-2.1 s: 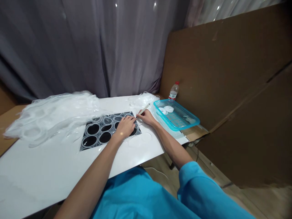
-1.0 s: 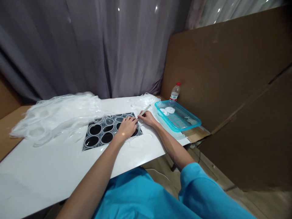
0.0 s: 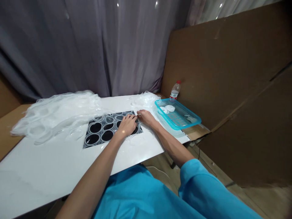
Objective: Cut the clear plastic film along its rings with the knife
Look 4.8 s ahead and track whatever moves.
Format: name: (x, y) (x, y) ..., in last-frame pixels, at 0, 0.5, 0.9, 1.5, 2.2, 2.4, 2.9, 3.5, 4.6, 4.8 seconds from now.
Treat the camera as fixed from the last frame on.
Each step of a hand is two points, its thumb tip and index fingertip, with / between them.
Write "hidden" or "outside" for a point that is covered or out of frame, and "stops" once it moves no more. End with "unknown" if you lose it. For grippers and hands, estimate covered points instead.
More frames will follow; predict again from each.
slim silver craft knife: (141, 115) (145, 110) (145, 109) (145, 109) (141, 115) (141, 116) (146, 109) (144, 108) (143, 108) (142, 110)
right hand: (139, 116)/(138, 117) (139, 113)/(140, 115) (140, 114)/(140, 114) (140, 114)/(140, 115) (139, 116)/(139, 118) (139, 117)/(139, 118) (139, 112)/(140, 113) (138, 113)/(138, 115) (137, 110)/(137, 112) (136, 111)/(136, 113)

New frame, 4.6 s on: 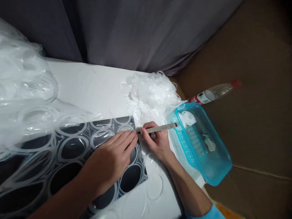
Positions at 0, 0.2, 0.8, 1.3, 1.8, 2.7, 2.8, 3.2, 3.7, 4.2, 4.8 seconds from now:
slim silver craft knife: (158, 128) (155, 134) (160, 132) (158, 132) (159, 132) (146, 150) (143, 150) (168, 130) (233, 123) (142, 136) (132, 166)
small clear film disc: hidden hidden hidden hidden hidden hidden hidden (161, 130) (199, 136) hidden hidden
left hand: (127, 151)/(143, 137) (127, 151)/(139, 138) (129, 152)/(138, 137) (129, 152)/(138, 137) (129, 153)/(137, 137) (131, 154)/(137, 138) (131, 154)/(137, 137) (130, 154)/(136, 138) (126, 158)/(134, 140) (114, 174)/(121, 150) (112, 173)/(120, 151)
right hand: (143, 129)/(141, 132) (140, 132)/(140, 135) (143, 129)/(142, 134) (142, 131)/(140, 134) (142, 130)/(141, 133) (140, 138)/(134, 139) (139, 139)/(133, 139) (155, 124)/(154, 124) (211, 121)/(213, 126) (118, 140)/(122, 144) (120, 147)/(115, 151)

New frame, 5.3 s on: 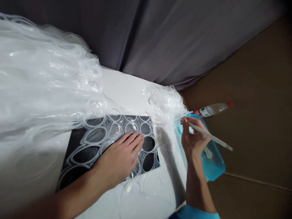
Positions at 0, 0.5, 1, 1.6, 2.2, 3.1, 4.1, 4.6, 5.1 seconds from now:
slim silver craft knife: (208, 135) (163, 139) (157, 150) (259, 164) (212, 144) (199, 139) (205, 139) (235, 137) (149, 125)
small clear film disc: hidden hidden (144, 128) (213, 125) (196, 143) hidden hidden hidden hidden
left hand: (139, 154)/(145, 139) (139, 155)/(144, 139) (139, 155)/(144, 139) (138, 154)/(145, 140) (137, 153)/(149, 140) (132, 154)/(144, 142) (121, 158)/(132, 148) (116, 161)/(134, 148) (122, 161)/(132, 145)
right hand: (180, 120)/(178, 122) (147, 134)/(145, 137) (147, 135)/(143, 136) (224, 130)/(221, 131) (200, 145)/(199, 145) (193, 142)/(196, 148) (193, 144)/(195, 148) (203, 132)/(200, 131) (132, 131)/(134, 134)

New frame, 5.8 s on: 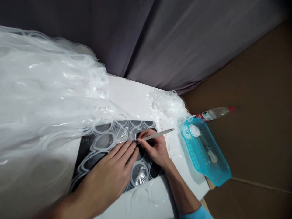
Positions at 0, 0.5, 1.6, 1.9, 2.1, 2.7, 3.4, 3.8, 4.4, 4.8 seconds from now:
slim silver craft knife: (156, 135) (153, 159) (141, 132) (140, 134) (140, 134) (146, 144) (144, 145) (142, 159) (210, 126) (179, 130)
left hand: (129, 167)/(138, 151) (131, 165)/(138, 149) (119, 176)/(125, 155) (119, 175)/(125, 154) (119, 176)/(125, 154) (118, 174)/(125, 154) (118, 176)/(124, 156) (118, 175)/(125, 154) (117, 179)/(125, 161) (80, 150)/(86, 141)
right hand: (139, 139)/(139, 143) (141, 144)/(136, 145) (123, 141)/(125, 144) (123, 141)/(125, 145) (122, 143)/(123, 145) (124, 144)/(125, 148) (121, 149)/(125, 149) (125, 149)/(119, 152) (184, 112)/(182, 113) (154, 130)/(154, 131)

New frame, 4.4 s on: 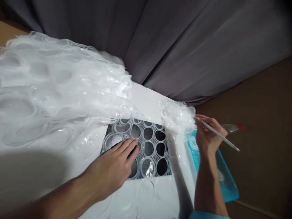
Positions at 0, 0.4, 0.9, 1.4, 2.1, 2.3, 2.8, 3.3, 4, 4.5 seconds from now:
slim silver craft knife: (218, 134) (189, 133) (151, 137) (150, 138) (152, 137) (153, 137) (154, 135) (139, 130) (140, 132) (136, 148)
pile of clear plastic film with rings: (63, 84) (63, 84) (63, 84) (66, 88) (62, 82) (58, 81) (61, 77) (64, 81) stops
left hand: (131, 164)/(138, 152) (113, 132)/(115, 127) (118, 134)/(123, 123) (131, 111)/(126, 104) (106, 100)/(114, 92) (99, 93)/(110, 86) (89, 101)/(101, 92) (119, 158)/(128, 143) (113, 161)/(124, 143) (110, 159)/(122, 147)
right hand: (195, 119)/(192, 120) (167, 129)/(166, 131) (130, 138)/(131, 140) (131, 140)/(132, 142) (134, 139)/(136, 142) (135, 140)/(137, 143) (137, 138)/(140, 140) (123, 131)/(125, 134) (119, 134)/(120, 135) (123, 130)/(116, 132)

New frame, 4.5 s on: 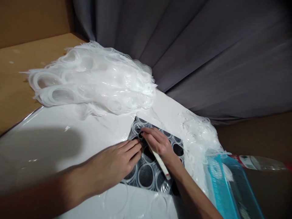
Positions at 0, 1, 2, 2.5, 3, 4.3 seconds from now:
slim silver craft knife: (157, 158) (205, 150) (197, 158) (223, 142) (210, 155) (197, 160)
left hand: (130, 162)/(142, 152) (170, 170)/(172, 160) (183, 163)/(183, 153) (181, 164)/(184, 153) (182, 163)/(186, 151) (184, 164)/(185, 155)
right hand: (145, 136)/(139, 137) (186, 143)/(183, 144) (185, 145)/(180, 144) (208, 130)/(206, 131) (191, 144)/(189, 146) (191, 148)/(187, 145)

